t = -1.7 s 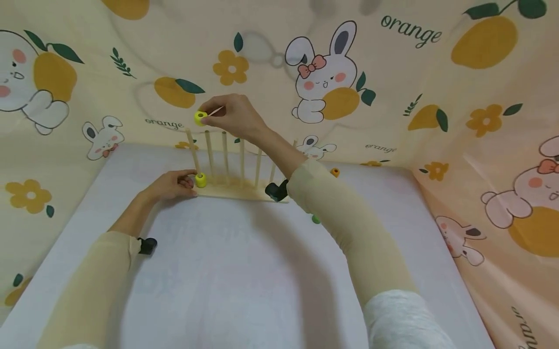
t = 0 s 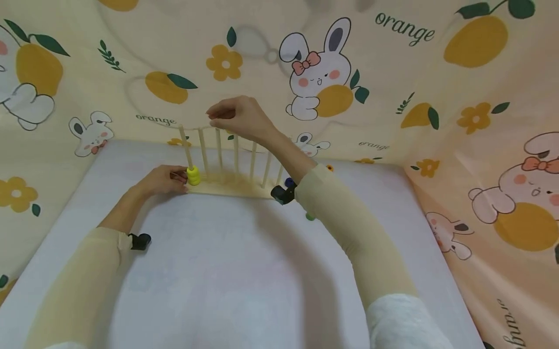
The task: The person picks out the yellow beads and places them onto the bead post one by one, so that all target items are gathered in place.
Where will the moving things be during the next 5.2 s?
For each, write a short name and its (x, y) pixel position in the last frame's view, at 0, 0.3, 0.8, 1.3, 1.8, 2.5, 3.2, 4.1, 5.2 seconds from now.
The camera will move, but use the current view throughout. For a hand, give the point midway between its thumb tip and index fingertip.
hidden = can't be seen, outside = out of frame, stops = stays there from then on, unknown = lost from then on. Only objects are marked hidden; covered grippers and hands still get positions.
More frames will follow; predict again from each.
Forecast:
yellow bead: hidden hidden hidden (326, 209) (326, 209) (326, 209) (326, 209) (325, 209) (326, 191)
right hand: (214, 119) (240, 121) (270, 124) (296, 132) (318, 148) (331, 177) (332, 203) (331, 208) (331, 192)

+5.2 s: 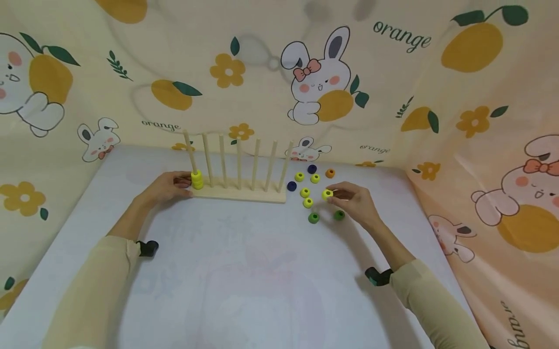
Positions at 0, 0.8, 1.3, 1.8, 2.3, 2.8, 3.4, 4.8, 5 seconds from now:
yellow bead: (328, 194) (315, 168) (300, 150) (281, 137) (261, 126) (236, 119) (207, 118) (195, 172) (195, 172)
right hand: (332, 195) (320, 168) (305, 151) (287, 137) (266, 127) (242, 119) (213, 119) (194, 130) (203, 127)

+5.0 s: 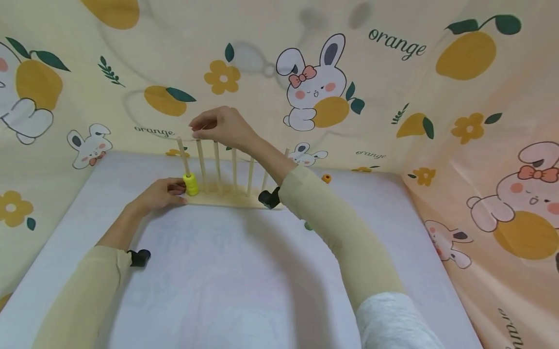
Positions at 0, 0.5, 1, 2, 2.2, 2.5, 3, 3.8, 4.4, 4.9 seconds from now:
yellow bead: (311, 184) (311, 184) (311, 184) (311, 184) (311, 184) (311, 184) (311, 184) (310, 185) (312, 180) (313, 170)
right hand: (197, 133) (233, 126) (261, 126) (309, 150) (314, 157) (317, 166) (319, 176) (316, 184) (318, 181) (318, 168)

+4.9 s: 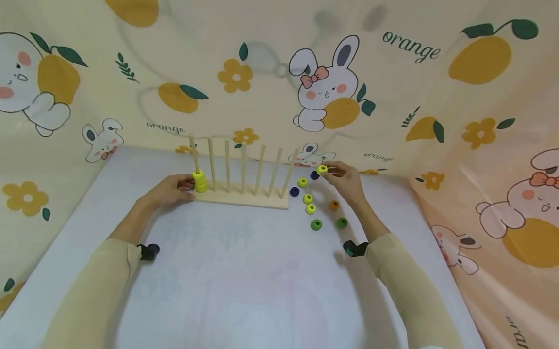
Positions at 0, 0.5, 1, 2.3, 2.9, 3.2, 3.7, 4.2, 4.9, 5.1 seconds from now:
yellow bead: (322, 170) (317, 157) (309, 144) (236, 126) (206, 127) (195, 126) (190, 130) (197, 169) stops
right hand: (326, 169) (323, 157) (315, 144) (242, 128) (211, 129) (201, 128) (196, 131) (205, 123) (270, 125) (281, 127)

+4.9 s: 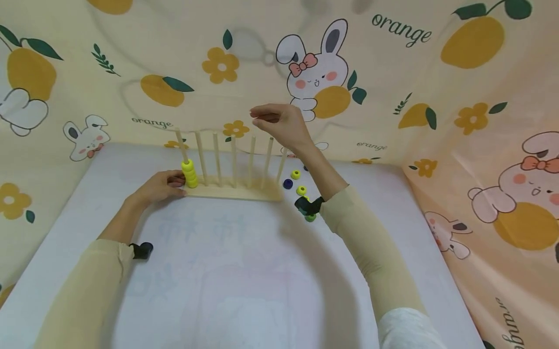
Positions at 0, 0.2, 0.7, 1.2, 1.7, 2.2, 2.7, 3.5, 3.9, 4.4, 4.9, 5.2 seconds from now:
yellow bead: (295, 174) (295, 174) (295, 174) (295, 174) (295, 174) (295, 174) (295, 175) (297, 171) (298, 163) (296, 146) (292, 130) (282, 123)
right hand: (259, 117) (270, 119) (295, 131) (307, 152) (307, 167) (305, 174) (302, 175) (301, 170) (302, 162) (301, 147) (297, 131) (287, 124)

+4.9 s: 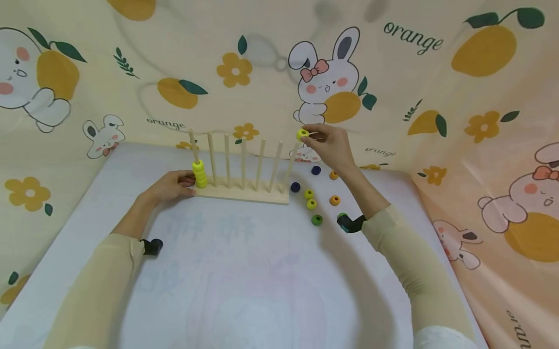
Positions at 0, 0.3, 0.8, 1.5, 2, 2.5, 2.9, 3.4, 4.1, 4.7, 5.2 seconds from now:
yellow bead: (302, 134) (293, 127) (262, 120) (225, 119) (202, 121) (189, 124) (197, 160) stops
right hand: (307, 134) (297, 127) (266, 121) (230, 120) (207, 122) (195, 127) (197, 129) (216, 123) (258, 123) (296, 138) (316, 154)

